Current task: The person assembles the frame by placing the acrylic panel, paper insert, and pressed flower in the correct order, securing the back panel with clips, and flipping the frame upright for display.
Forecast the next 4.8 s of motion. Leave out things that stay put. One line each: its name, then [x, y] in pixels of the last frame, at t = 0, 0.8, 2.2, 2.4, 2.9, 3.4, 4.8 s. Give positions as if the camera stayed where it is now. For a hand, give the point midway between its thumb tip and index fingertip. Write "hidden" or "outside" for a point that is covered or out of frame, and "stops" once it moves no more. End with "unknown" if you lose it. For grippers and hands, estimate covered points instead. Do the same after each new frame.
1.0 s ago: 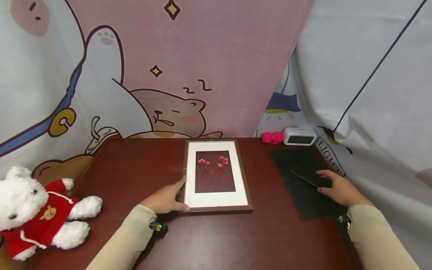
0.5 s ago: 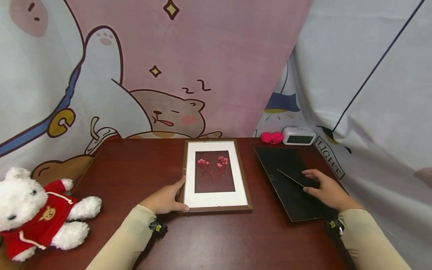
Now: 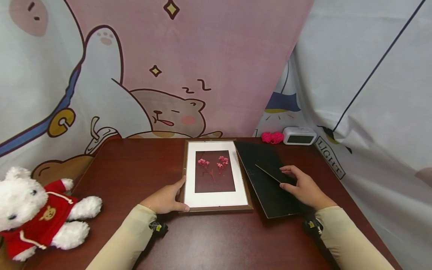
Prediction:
black back panel with stand: [267, 178] [230, 175] [224, 178] [225, 178] [225, 178] [225, 176] [215, 172]
right hand: [286, 178] [245, 171] [236, 173] [246, 171] [255, 173] [254, 167] [243, 172]

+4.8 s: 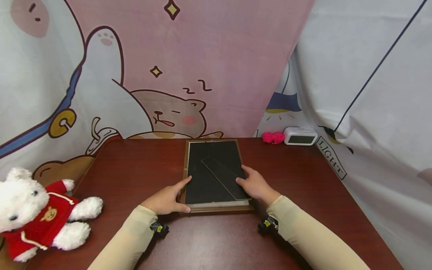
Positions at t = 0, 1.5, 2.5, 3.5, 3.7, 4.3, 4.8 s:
right hand: [244, 172] [230, 197] [229, 202] [228, 202] [228, 202] [235, 189] [248, 186]

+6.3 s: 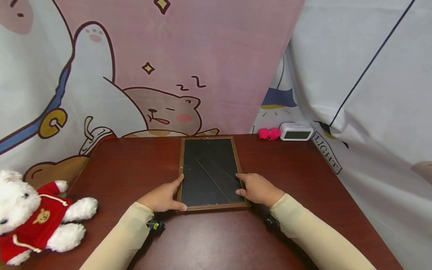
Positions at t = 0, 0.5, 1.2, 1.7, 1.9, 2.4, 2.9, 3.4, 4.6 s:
left hand: [189, 191] [189, 191] [190, 189] [188, 169] [188, 164] stops
right hand: [242, 185] [239, 183] [239, 174] [239, 160] [239, 157] [239, 157] [239, 157] [239, 156] [236, 152]

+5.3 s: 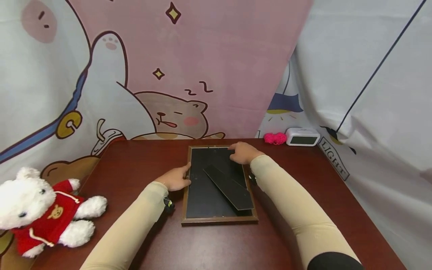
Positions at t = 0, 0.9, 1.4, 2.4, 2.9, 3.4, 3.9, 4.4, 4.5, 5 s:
wooden picture frame: [217, 183] [216, 183] [216, 183] [216, 183] [218, 183] [213, 168] [203, 153] [199, 148] [199, 146] [202, 142]
black back panel with stand: [217, 182] [216, 182] [216, 182] [216, 182] [218, 183] [213, 168] [203, 153] [201, 150] [202, 149] [205, 146]
left hand: [195, 171] [195, 172] [195, 172] [194, 172] [191, 176] [184, 164] [176, 160] [177, 166] [177, 167] [186, 172]
right hand: [235, 153] [215, 151] [214, 153] [237, 163] [240, 172] [240, 160] [231, 159] [225, 167] [226, 166] [230, 165]

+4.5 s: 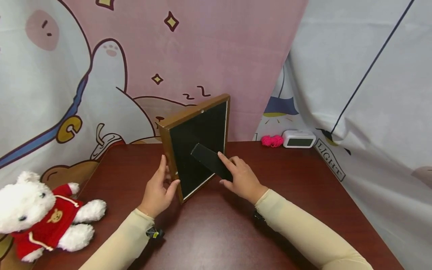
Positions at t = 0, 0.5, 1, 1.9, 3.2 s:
wooden picture frame: [197, 149] [200, 145] [202, 147] [205, 148] [214, 162]
black back panel with stand: [200, 151] [203, 148] [228, 167] [241, 169] hidden
left hand: [176, 169] [185, 173] [199, 176] [200, 174] [180, 161]
right hand: [224, 168] [228, 167] [234, 169] [232, 174] [253, 151]

